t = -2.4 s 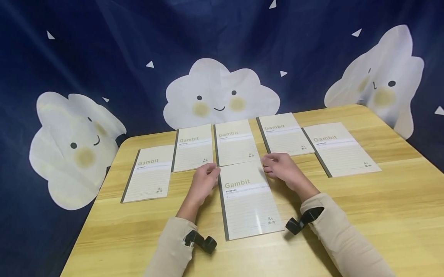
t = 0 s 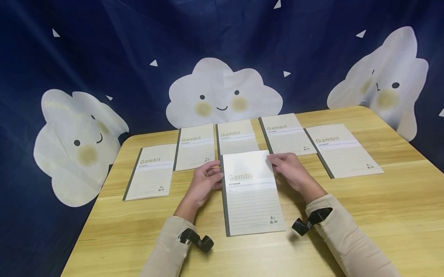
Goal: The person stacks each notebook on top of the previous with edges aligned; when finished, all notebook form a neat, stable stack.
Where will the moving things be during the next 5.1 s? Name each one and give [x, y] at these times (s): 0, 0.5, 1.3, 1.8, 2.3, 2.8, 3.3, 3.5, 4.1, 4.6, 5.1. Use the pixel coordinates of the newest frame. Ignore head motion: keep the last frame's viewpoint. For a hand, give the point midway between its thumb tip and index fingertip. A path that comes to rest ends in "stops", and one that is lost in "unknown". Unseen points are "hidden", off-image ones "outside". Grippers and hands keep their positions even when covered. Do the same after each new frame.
white Gambit notebook: [252, 192] [250, 189] [249, 176] [246, 169] [244, 164] [241, 152] [239, 142] stops
left hand: [221, 168] [220, 168] [221, 170] [218, 169] [219, 168] [220, 156] [221, 145] [220, 145] [219, 150] [218, 150] [208, 140]
right hand: [267, 158] [264, 159] [263, 159] [265, 162] [262, 161] [260, 149] [255, 142] [252, 142] [250, 143] [249, 143] [236, 137]

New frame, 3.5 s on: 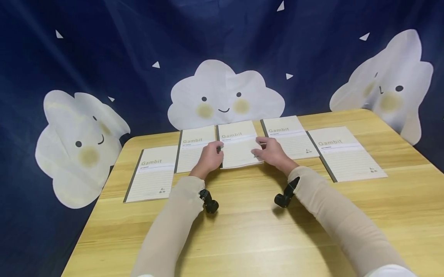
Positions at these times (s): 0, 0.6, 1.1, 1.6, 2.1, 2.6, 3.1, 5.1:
left hand: [221, 147] [220, 152] [219, 152] [209, 142] [158, 151] [136, 174] [136, 175] unknown
right hand: [254, 144] [252, 146] [251, 145] [238, 139] [214, 149] [182, 168] [166, 174] [173, 174]

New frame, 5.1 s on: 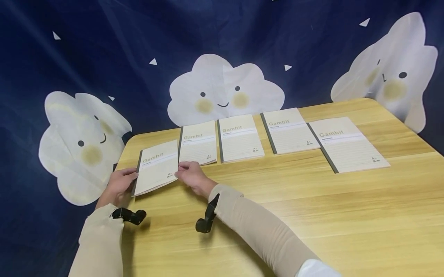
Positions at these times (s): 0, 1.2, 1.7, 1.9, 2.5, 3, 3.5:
white Gambit notebook: [157, 166] [193, 150] [222, 144] [231, 142] [239, 137] stops
right hand: [174, 170] [212, 156] [241, 149] [250, 147] [260, 145] stops

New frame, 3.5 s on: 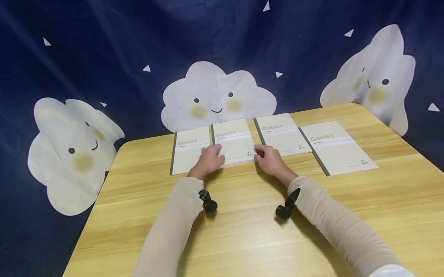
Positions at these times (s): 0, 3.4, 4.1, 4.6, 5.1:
white Gambit notebook: [336, 147] [334, 145] [331, 144] [326, 142] [309, 139]
left hand: [220, 154] [316, 154] [316, 153] [307, 153] [289, 153]
right hand: [254, 152] [363, 153] [360, 150] unknown

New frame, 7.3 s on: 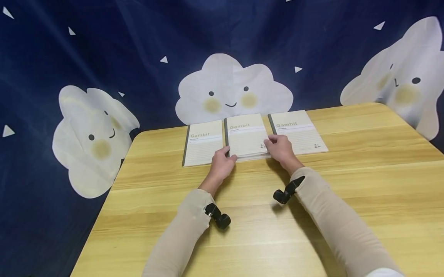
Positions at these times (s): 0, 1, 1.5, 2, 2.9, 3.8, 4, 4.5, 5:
left hand: [231, 150] [232, 152] [235, 147] [258, 140] [287, 138] [282, 140] [281, 139] [278, 138] [271, 141]
right hand: [266, 138] [266, 146] [275, 138] [296, 136] [321, 137] unknown

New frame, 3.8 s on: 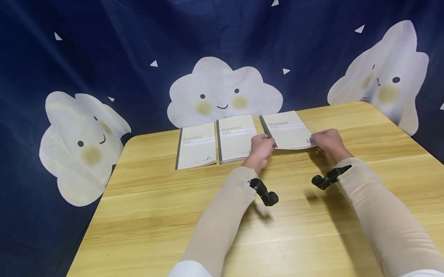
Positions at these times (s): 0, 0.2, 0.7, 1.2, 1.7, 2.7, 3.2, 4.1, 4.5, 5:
white Gambit notebook: [287, 130] [287, 130] [287, 131] [281, 131] [266, 133] [241, 137] stops
left hand: [273, 139] [271, 139] [269, 138] [262, 141] [247, 146] [222, 153] [222, 153] [219, 153] [211, 152] [187, 148]

